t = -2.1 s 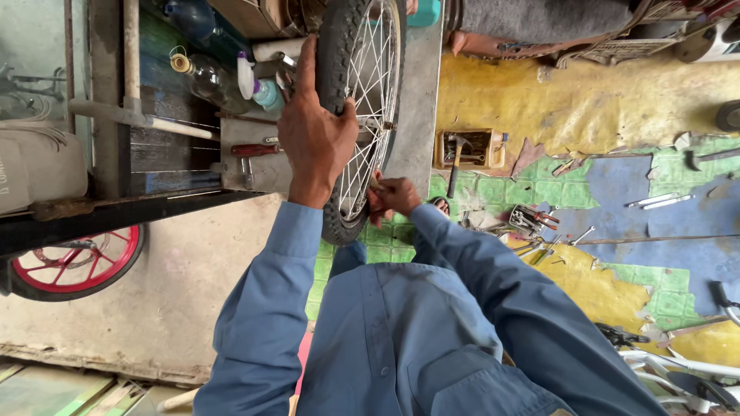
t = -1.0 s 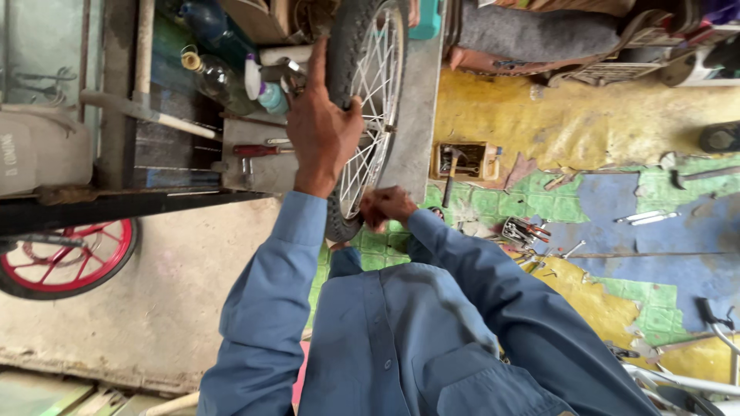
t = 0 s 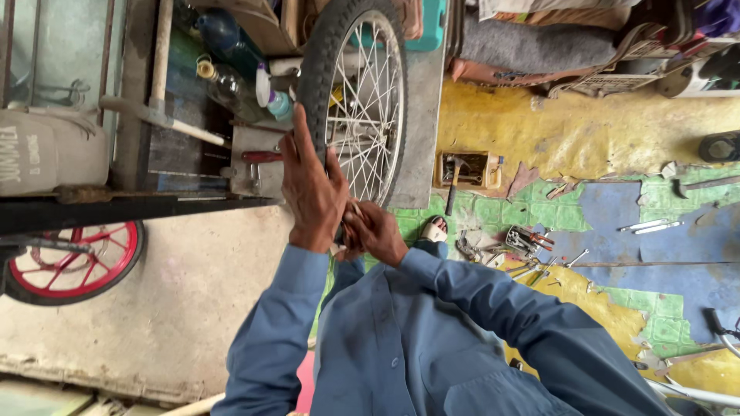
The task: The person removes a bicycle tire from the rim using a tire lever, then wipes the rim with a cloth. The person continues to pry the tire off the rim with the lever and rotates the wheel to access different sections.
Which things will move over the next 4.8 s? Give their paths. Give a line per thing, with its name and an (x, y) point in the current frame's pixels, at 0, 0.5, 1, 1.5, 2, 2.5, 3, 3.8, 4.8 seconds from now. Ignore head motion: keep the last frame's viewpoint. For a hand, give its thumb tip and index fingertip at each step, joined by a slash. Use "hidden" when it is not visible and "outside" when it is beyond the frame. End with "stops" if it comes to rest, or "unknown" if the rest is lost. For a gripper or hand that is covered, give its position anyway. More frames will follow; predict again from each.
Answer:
spoked bicycle wheel with black tire: (354, 116) (354, 124) (359, 127) (362, 125) (370, 120) (360, 120) (353, 122) (362, 126) (359, 125)
dirty orange cloth: (350, 235) (369, 231) (383, 200) (396, 166) (386, 198) (372, 249) (383, 217) (398, 186) (383, 185)
left hand: (332, 148)/(294, 106) (327, 149)/(291, 106) (329, 146)/(296, 108) (341, 151)/(306, 109) (352, 150)/(321, 108) (373, 168)/(319, 123) (346, 162)/(305, 126) (362, 165)/(324, 126) (356, 158)/(316, 118)
right hand: (351, 217)/(352, 217) (368, 218)/(365, 207) (373, 196)/(367, 198) (386, 168)/(385, 161) (372, 182)/(374, 178) (367, 202)/(374, 214) (384, 201)/(382, 203) (403, 173)/(400, 171) (376, 172)/(377, 175)

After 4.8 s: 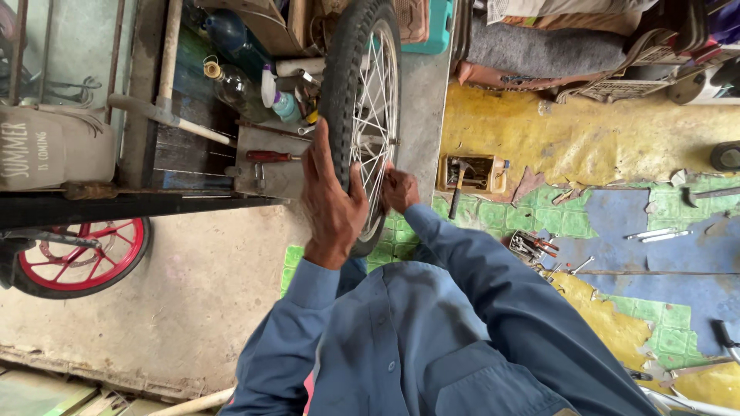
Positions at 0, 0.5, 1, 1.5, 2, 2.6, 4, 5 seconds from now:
spoked bicycle wheel with black tire: (362, 127) (376, 122) (368, 120) (372, 116) (381, 115) (373, 119) (371, 119) (367, 122)
dirty orange cloth: (386, 187) (382, 218) (395, 195) (411, 167) (400, 195) (395, 200) (420, 112) (405, 160)
left hand: (358, 160)/(319, 120) (371, 189)/(319, 142) (342, 142)/(301, 105) (349, 148)/(312, 106) (362, 145)/(326, 100) (350, 143)/(313, 100) (367, 152)/(337, 104) (362, 146)/(328, 95)
right hand: (380, 174)/(381, 177) (387, 194)/(380, 194) (404, 178)/(389, 184) (392, 176)/(385, 179) (416, 171)/(411, 164) (399, 171)/(392, 172) (399, 116)/(393, 93) (403, 170)/(399, 165)

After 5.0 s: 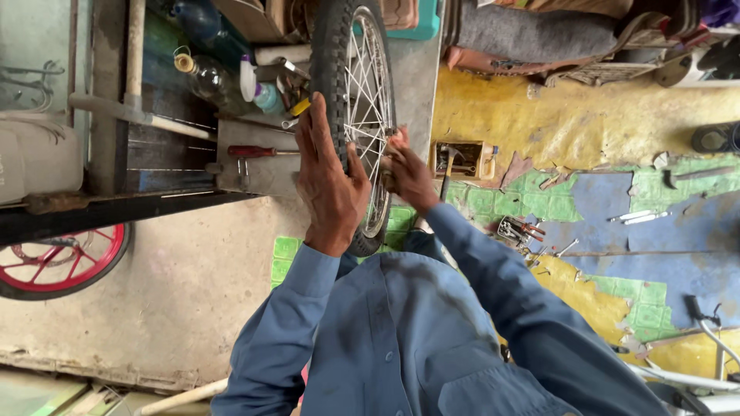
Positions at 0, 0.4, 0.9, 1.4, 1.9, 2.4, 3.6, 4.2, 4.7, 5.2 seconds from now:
spoked bicycle wheel with black tire: (355, 122) (353, 122) (351, 125) (349, 130) (330, 135) (343, 135) (369, 127) (373, 127) (368, 123) (431, 135)
dirty orange cloth: (394, 153) (385, 201) (364, 215) (373, 203) (393, 190) (423, 140) (445, 148) (448, 28) (344, 192) (446, 198)
left hand: (350, 146)/(313, 95) (344, 145)/(307, 95) (347, 140)/(300, 98) (353, 149)/(289, 111) (315, 155)/(259, 119) (323, 167)/(280, 124) (337, 152)/(300, 104) (366, 164)/(326, 109) (319, 146)/(317, 102) (449, 163)/(440, 111)
right hand: (393, 163)/(388, 158) (392, 188)/(385, 181) (372, 227)/(360, 214) (382, 216)/(380, 204) (382, 197)/(379, 194) (430, 136)/(427, 142) (445, 128)/(438, 115) (463, 24)/(472, 2) (342, 227)/(335, 219) (457, 171)/(447, 159)

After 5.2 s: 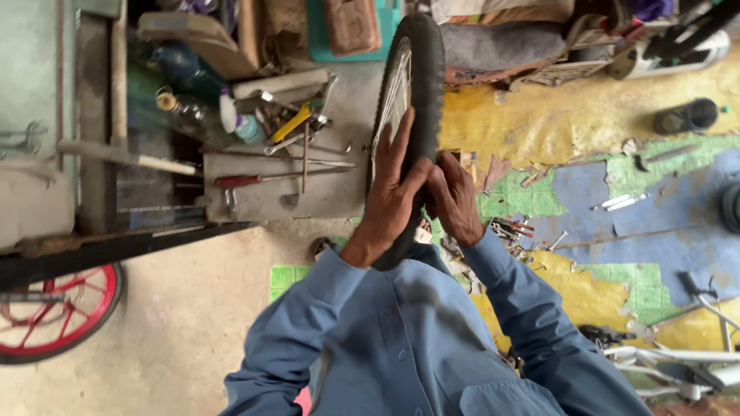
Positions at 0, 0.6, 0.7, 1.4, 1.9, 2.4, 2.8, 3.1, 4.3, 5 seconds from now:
spoked bicycle wheel with black tire: (406, 141) (393, 159) (389, 159) (371, 148) (370, 140) (367, 137) (368, 138) (368, 142) (362, 174) (350, 152)
dirty orange cloth: (429, 199) (452, 172) (462, 161) (448, 133) (414, 120) (403, 142) (400, 184) (398, 192) (392, 210) (385, 167)
left hand: (425, 164)/(410, 116) (390, 133)/(416, 116) (388, 136)/(407, 114) (375, 121)/(337, 97) (361, 113)/(326, 83) (358, 106)/(327, 83) (360, 108)/(328, 87) (363, 109)/(329, 90) (351, 193)/(317, 179) (322, 230)/(298, 218)
right hand: (435, 171)/(425, 163) (436, 201)/(442, 175) (440, 184)/(451, 161) (456, 132)/(464, 112) (403, 121)/(411, 95) (394, 135)/(396, 116) (382, 178)/(377, 171) (379, 190)/(376, 178) (391, 181)/(386, 195) (379, 146)/(365, 150)

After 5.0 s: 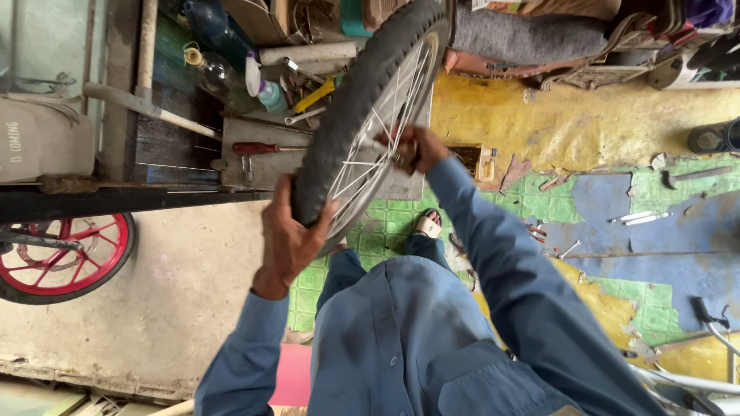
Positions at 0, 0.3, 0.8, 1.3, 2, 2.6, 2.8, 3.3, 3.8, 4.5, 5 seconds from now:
spoked bicycle wheel with black tire: (370, 129) (385, 124) (365, 123) (363, 104) (349, 102) (355, 107) (352, 111) (350, 108) (350, 110) (346, 113) (353, 118)
dirty orange cloth: (404, 150) (411, 137) (389, 136) (419, 103) (404, 149) (345, 219) (337, 239) (331, 222) (342, 126) (355, 154) (365, 92)
left hand: (334, 203)/(312, 188) (348, 212)/(331, 197) (353, 117)/(330, 65) (355, 79)/(339, 33) (338, 71)/(323, 25) (347, 68)/(330, 26) (344, 70)/(325, 28) (329, 75)/(309, 36) (318, 65)/(313, 42) (324, 68)/(301, 63) (342, 73)/(320, 65)
right hand: (399, 128)/(386, 131) (406, 102)/(402, 110) (387, 102)/(378, 114) (395, 93)/(389, 74) (378, 148)/(377, 129) (343, 212)/(345, 216) (330, 226)/(325, 231) (328, 233)/(323, 221) (348, 111)/(346, 93) (354, 141)/(352, 135) (361, 71)/(359, 64)

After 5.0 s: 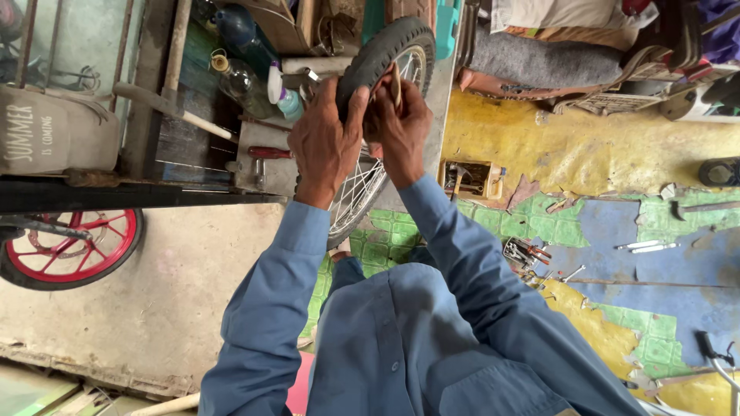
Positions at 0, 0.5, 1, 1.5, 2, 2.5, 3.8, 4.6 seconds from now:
spoked bicycle wheel with black tire: (370, 132) (372, 128) (373, 131) (376, 132) (377, 136) (374, 162) (374, 139) (385, 120)
dirty orange cloth: (383, 106) (351, 178) (351, 223) (388, 206) (366, 242) (398, 179) (410, 102) (417, 120)
left hand: (363, 89)/(342, 78) (351, 82)/(336, 79) (356, 90)/(339, 83) (362, 100)/(345, 92) (362, 116)/(342, 101) (356, 219)/(321, 187) (382, 121)/(354, 59) (378, 102)/(365, 47)
right hand: (380, 86)/(379, 80) (334, 197)/(330, 179) (336, 252)/(325, 232) (386, 186)/(387, 179) (364, 215)/(352, 211) (398, 140)/(396, 161) (399, 88)/(394, 93) (412, 107)/(403, 104)

